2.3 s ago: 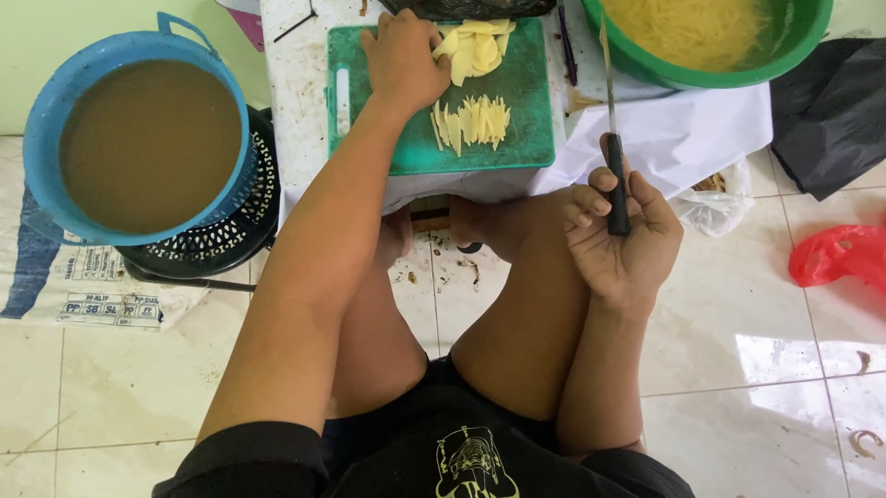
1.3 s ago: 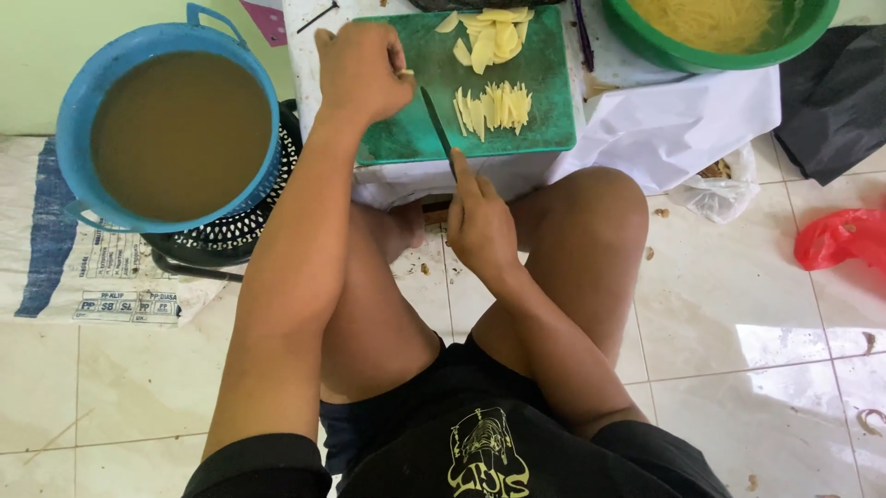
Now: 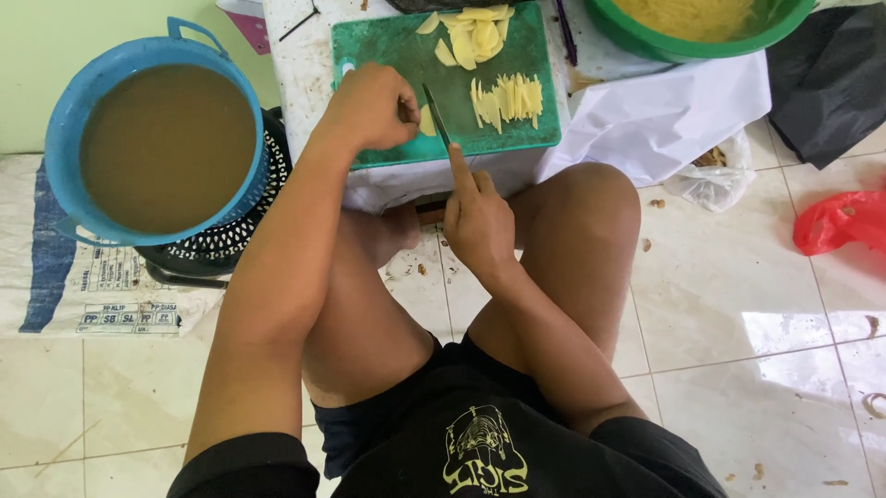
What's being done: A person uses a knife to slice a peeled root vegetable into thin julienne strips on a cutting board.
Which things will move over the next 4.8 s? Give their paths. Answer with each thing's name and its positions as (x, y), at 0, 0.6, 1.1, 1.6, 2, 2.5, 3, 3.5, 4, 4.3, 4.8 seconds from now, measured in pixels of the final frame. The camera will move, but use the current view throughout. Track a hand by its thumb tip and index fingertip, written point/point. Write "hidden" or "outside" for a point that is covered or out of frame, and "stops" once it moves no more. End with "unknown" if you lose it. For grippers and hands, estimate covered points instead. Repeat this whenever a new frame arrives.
right hand: (460, 195)/(456, 148) (453, 193)/(451, 147) (445, 200)/(445, 151) (447, 190)/(448, 138) (444, 202)/(445, 151) (441, 193)/(443, 137) (445, 205)/(444, 155) (444, 193)/(447, 140) (442, 203)/(442, 153) (441, 196)/(443, 141) (444, 203)/(445, 152)

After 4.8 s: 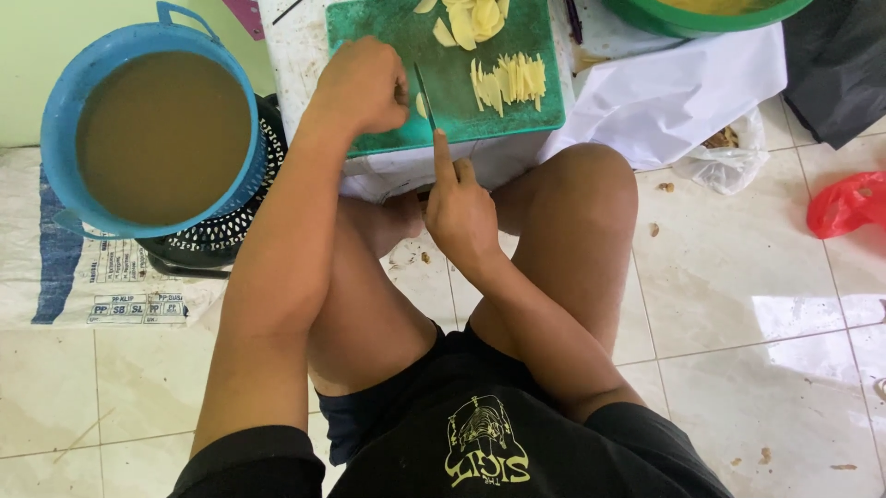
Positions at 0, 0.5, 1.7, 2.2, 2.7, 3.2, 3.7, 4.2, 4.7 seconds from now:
black-handled kitchen knife: (436, 127) (430, 123) (429, 123) (423, 121) (480, 114) (485, 126) (526, 101) (541, 100) (538, 105)
pale yellow vegetable slice: (421, 105) (423, 106) (413, 98) (442, 90) (475, 81) hidden hidden hidden hidden
left hand: (385, 102)/(395, 104) (397, 107)/(408, 100) (389, 111)/(408, 99) (378, 64)/(390, 63) (429, 101)/(457, 80) (458, 106)/(466, 105) (442, 51)/(448, 28) stops
right hand: (443, 187)/(443, 133) (436, 185)/(435, 127) (445, 165)/(439, 116) (451, 176)/(439, 129) (493, 160)/(482, 114) (486, 170)/(474, 123) (540, 159)/(542, 113) (570, 161)/(559, 117) (566, 162)/(555, 119)

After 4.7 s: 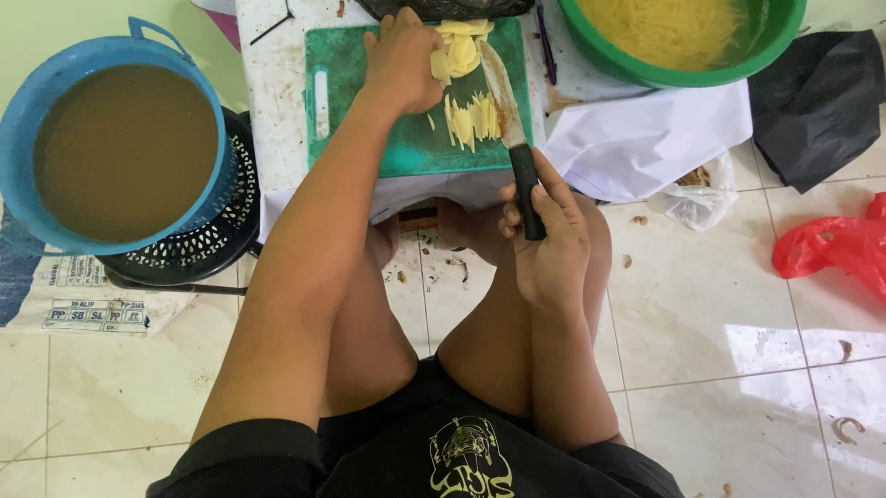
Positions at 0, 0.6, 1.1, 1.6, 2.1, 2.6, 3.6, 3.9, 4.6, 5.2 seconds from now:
black-handled kitchen knife: (515, 138) (509, 141) (497, 142) (499, 136) (496, 140) (493, 137) (489, 135) (453, 149) (427, 149) (414, 151)
pale yellow half-moon vegetable slice: hidden hidden hidden hidden hidden hidden (413, 39) (402, 121) (398, 124) (401, 128)
left hand: (431, 82)/(434, 52) (436, 83)/(428, 48) (426, 66)/(430, 60) (424, 41)/(427, 34) (400, 40)/(407, 32) (435, 67)/(424, 1) (410, 48)/(412, 32) (390, 114)/(391, 96) (376, 120)/(379, 115) (371, 121)/(387, 121)
right hand: (540, 194)/(531, 152) (535, 195)/(526, 154) (523, 191)/(516, 153) (521, 193)/(517, 153) (521, 197)/(515, 152) (518, 196)/(511, 154) (510, 186)/(507, 146) (469, 203)/(474, 159) (440, 200)/(434, 154) (426, 203)/(420, 156)

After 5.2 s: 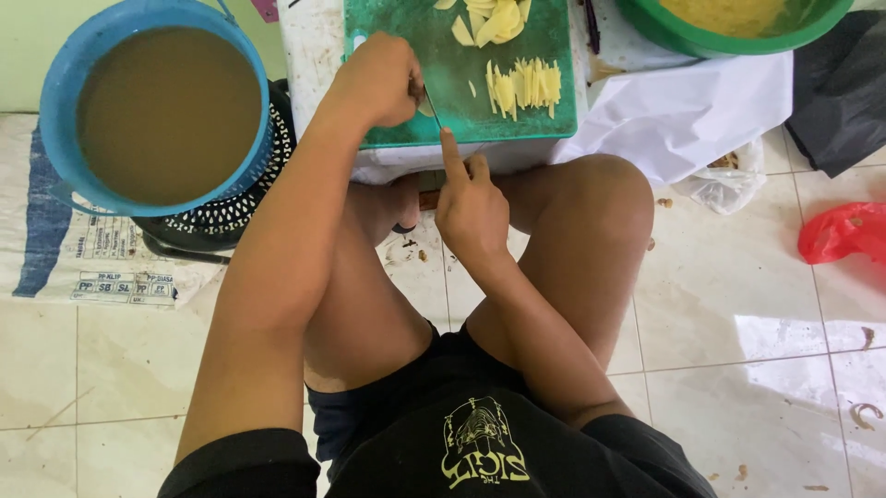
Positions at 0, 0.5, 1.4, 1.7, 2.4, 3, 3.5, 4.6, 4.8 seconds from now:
black-handled kitchen knife: (442, 129) (435, 118) (435, 127) (437, 116) (432, 123) (438, 123) (429, 122) stops
right hand: (452, 183)/(448, 133) (445, 173)/(441, 120) (443, 182)/(443, 130) (447, 170)/(445, 117) (440, 181)/(439, 127) (446, 179)/(445, 127) (438, 178)/(437, 126) (429, 180)/(432, 125) (432, 173)/(434, 120)

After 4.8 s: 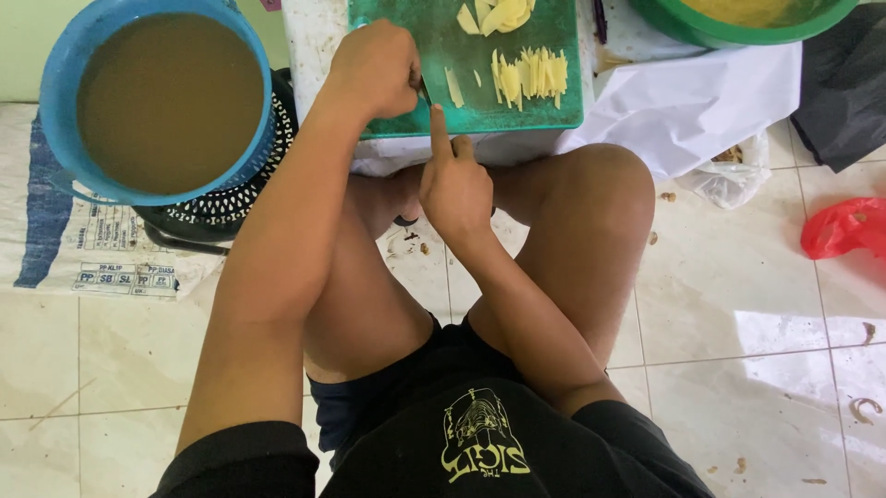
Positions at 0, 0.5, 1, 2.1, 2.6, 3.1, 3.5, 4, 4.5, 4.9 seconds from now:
black-handled kitchen knife: (433, 107) (437, 113) (433, 106) (492, 114) (488, 115) (542, 97) (550, 97) (485, 105) (460, 118) (451, 115)
pale yellow half-moon vegetable slice: (421, 91) (423, 89) (422, 89) (488, 84) hidden hidden hidden hidden hidden hidden
left hand: (394, 88)/(407, 85) (382, 86)/(400, 88) (387, 88)/(405, 87) (462, 86)/(462, 81) (488, 86)/(490, 74) (483, 32)/(478, 21) (472, 9)/(478, 11) (408, 77)/(420, 58) (405, 78)/(414, 69) (415, 81)/(422, 81)
right hand: (439, 163)/(442, 108) (444, 172)/(445, 118) (441, 163)/(441, 107) (505, 166)/(496, 121) (501, 173)/(494, 124) (542, 150)/(558, 101) (549, 149)/(565, 101) (496, 152)/(503, 105) (468, 160)/(468, 115) (459, 164)/(459, 118)

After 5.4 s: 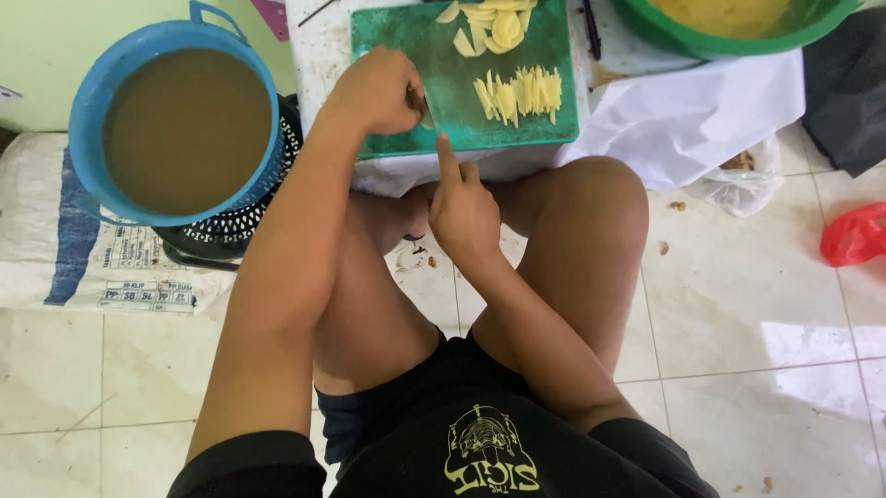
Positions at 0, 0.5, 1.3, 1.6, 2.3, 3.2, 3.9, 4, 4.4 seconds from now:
black-handled kitchen knife: (440, 133) (431, 117) (431, 139) (438, 125) (425, 120) (437, 135) (440, 124) (439, 126) (448, 125)
pale yellow oblong vegetable slice: (428, 116) (425, 113) (420, 108) (425, 114) (418, 111) (423, 112) (418, 114) (417, 111) (451, 100)
left hand: (407, 110)/(416, 104) (403, 109)/(410, 107) (397, 102)/(408, 102) (403, 111)/(410, 110) (397, 111)/(409, 107) (395, 110)/(407, 108) (392, 106)/(402, 107) (384, 97)/(393, 97) (392, 69)/(393, 64)
right hand: (447, 187)/(447, 137) (439, 165)/(438, 118) (439, 188)/(439, 143) (445, 175)/(446, 129) (432, 168)/(434, 119) (443, 191)/(446, 141) (442, 174)/(446, 126) (442, 177)/(445, 129) (456, 173)/(458, 128)

